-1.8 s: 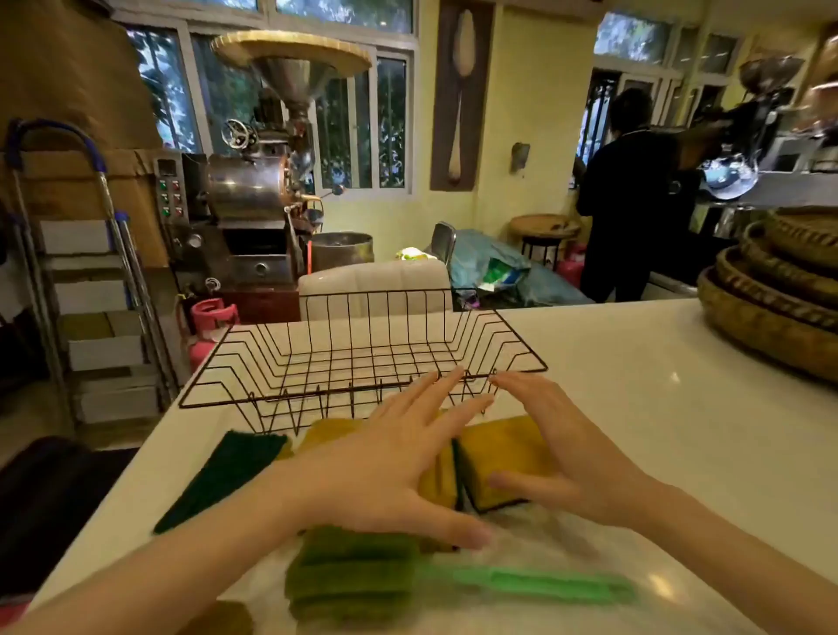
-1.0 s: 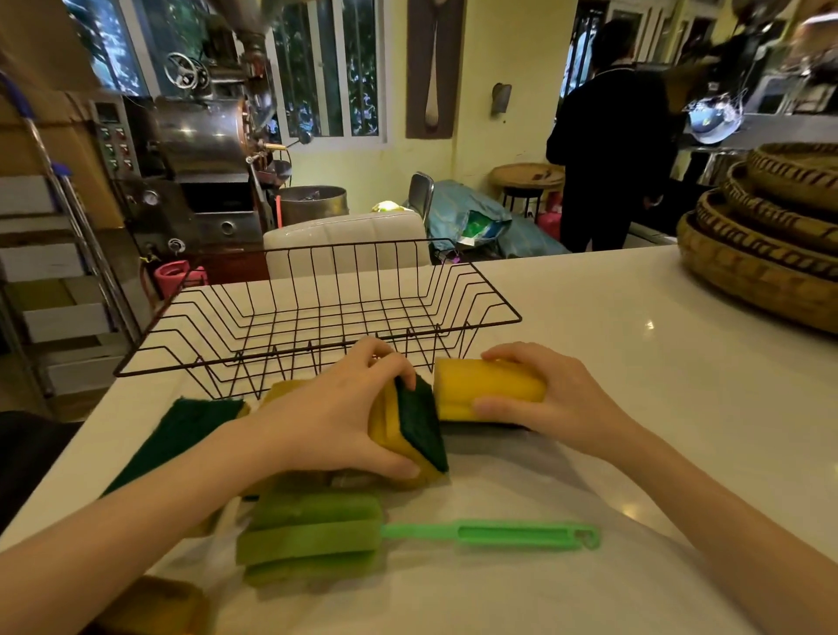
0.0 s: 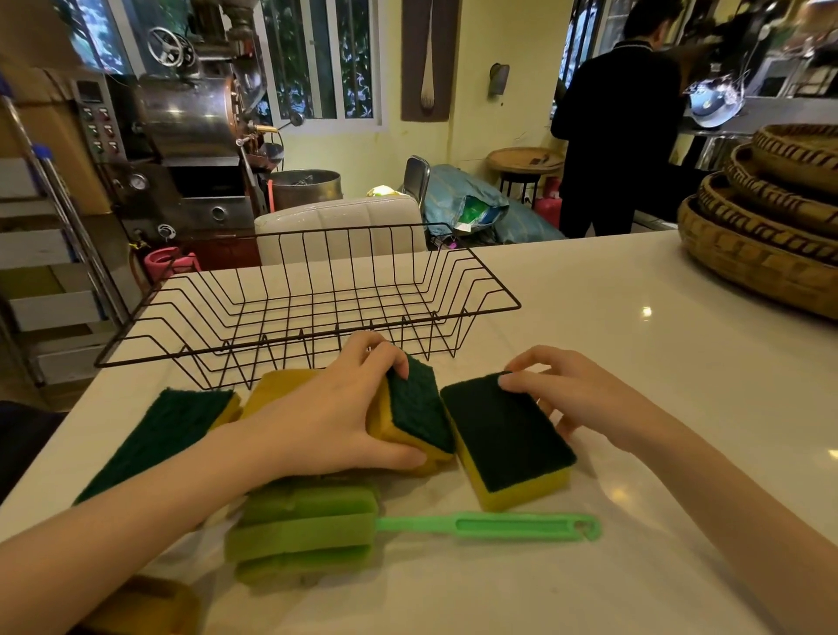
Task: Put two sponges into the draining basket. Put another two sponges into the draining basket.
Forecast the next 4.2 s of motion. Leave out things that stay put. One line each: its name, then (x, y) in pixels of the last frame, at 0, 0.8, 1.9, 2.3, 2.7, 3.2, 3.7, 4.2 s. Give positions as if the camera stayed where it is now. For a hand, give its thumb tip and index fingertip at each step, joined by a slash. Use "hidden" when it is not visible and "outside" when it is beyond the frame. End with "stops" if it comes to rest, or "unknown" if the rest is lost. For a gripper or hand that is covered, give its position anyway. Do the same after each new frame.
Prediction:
yellow sponge with dark green pad: (507, 439) (503, 444) (317, 264) (305, 289) (303, 292) (297, 296) stops
yellow sponge with dark green pad: (411, 414) (404, 421) (256, 281) (249, 298) (249, 302) (243, 298) stops
yellow sponge with dark green pad: (161, 443) (161, 443) (161, 443) (161, 443) (161, 443) (161, 443) (166, 461) (183, 452)
yellow sponge with dark green pad: (276, 393) (276, 393) (276, 393) (276, 393) (276, 393) (276, 393) (282, 416) (308, 379)
left hand: (431, 461)/(416, 375) (412, 478)/(409, 398) (268, 307)/(264, 265) (256, 322)/(259, 283) (259, 318)/(261, 285) (224, 299)/(247, 256) (176, 485)/(220, 417) (176, 515)/(217, 407)
right hand: (493, 374)/(496, 372) (529, 492)/(474, 403) (316, 284)/(303, 240) (299, 307)/(292, 259) (295, 309)/(285, 265) (200, 301)/(193, 237) (285, 475)/(269, 402) (311, 333)/(315, 367)

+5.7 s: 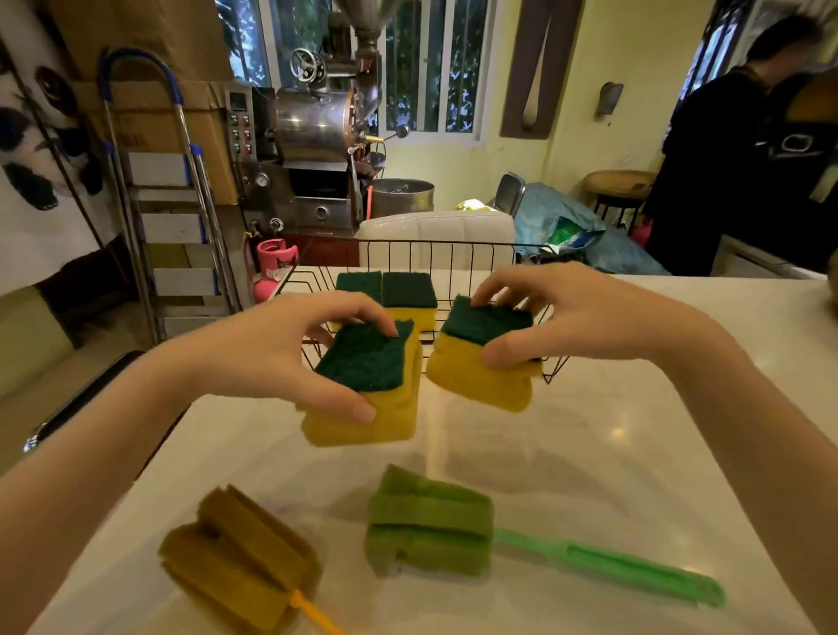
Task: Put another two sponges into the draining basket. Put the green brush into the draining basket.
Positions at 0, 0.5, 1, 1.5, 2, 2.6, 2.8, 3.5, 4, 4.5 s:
yellow sponge with dark green pad: (365, 377) (466, 276) (463, 299) (457, 307) (458, 304) stops
yellow sponge with dark green pad: (484, 354) (533, 267) (514, 290) (507, 303) stops
green sponge brush: (500, 537) (500, 537) (500, 537) (500, 537) (500, 537) (500, 537) (500, 537) (488, 452) (443, 269) (393, 324)
left hand: (365, 411)/(405, 333) (481, 291)/(488, 247) (478, 310)/(478, 278) (470, 318)/(473, 287) (475, 317)/(476, 284) (484, 489)/(516, 372) (468, 595)/(512, 457) (452, 484)/(484, 408) (409, 293)/(427, 231) (368, 335)/(374, 305)
right hand: (470, 352)/(460, 306) (529, 274)/(512, 233) (512, 296)/(497, 262) (502, 310)/(490, 278) (504, 315)/(491, 277) (509, 456)/(489, 386) (537, 584)/(502, 502) (547, 480)/(538, 461) (499, 278)/(486, 263) (445, 329)/(441, 319)

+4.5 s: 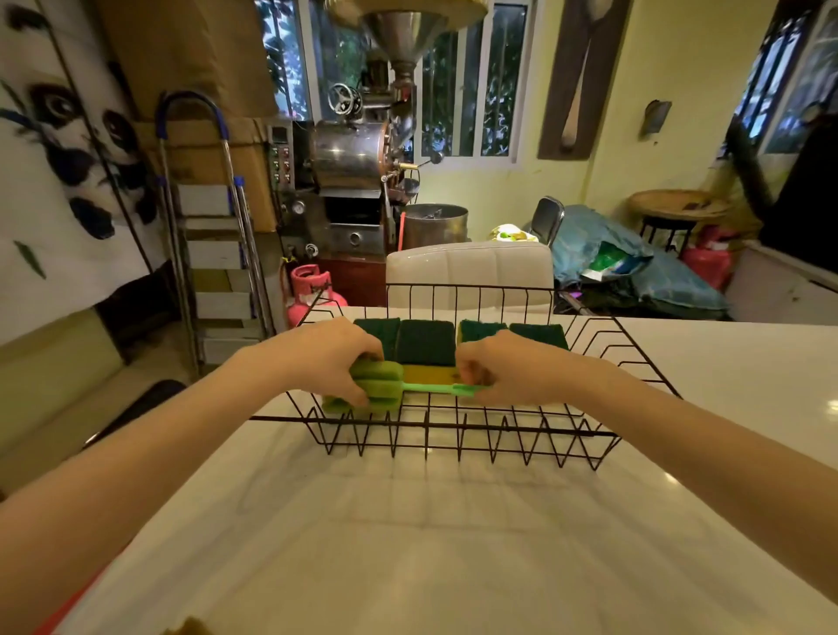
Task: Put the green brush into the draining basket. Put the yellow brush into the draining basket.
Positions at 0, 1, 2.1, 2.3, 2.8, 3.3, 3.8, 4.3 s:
green sponge brush: (407, 388) (405, 409) stops
yellow sponge brush: (189, 627) (189, 627) (335, 536) (360, 426) (450, 153) (594, 220) (575, 401) (579, 414)
left hand: (378, 401)/(388, 362) (385, 528)/(420, 411) outside/(388, 527) (376, 486)/(409, 401) (389, 201)/(387, 209) (452, 332)/(467, 329) (419, 384)/(431, 394) (446, 405)/(462, 422)
right hand: (468, 396)/(463, 384) (384, 541)/(359, 472) (445, 617)/(429, 606) (476, 473)/(458, 464) (518, 256)/(501, 252) (494, 295)/(486, 303) (555, 412)/(532, 368) (560, 422)/(549, 383)

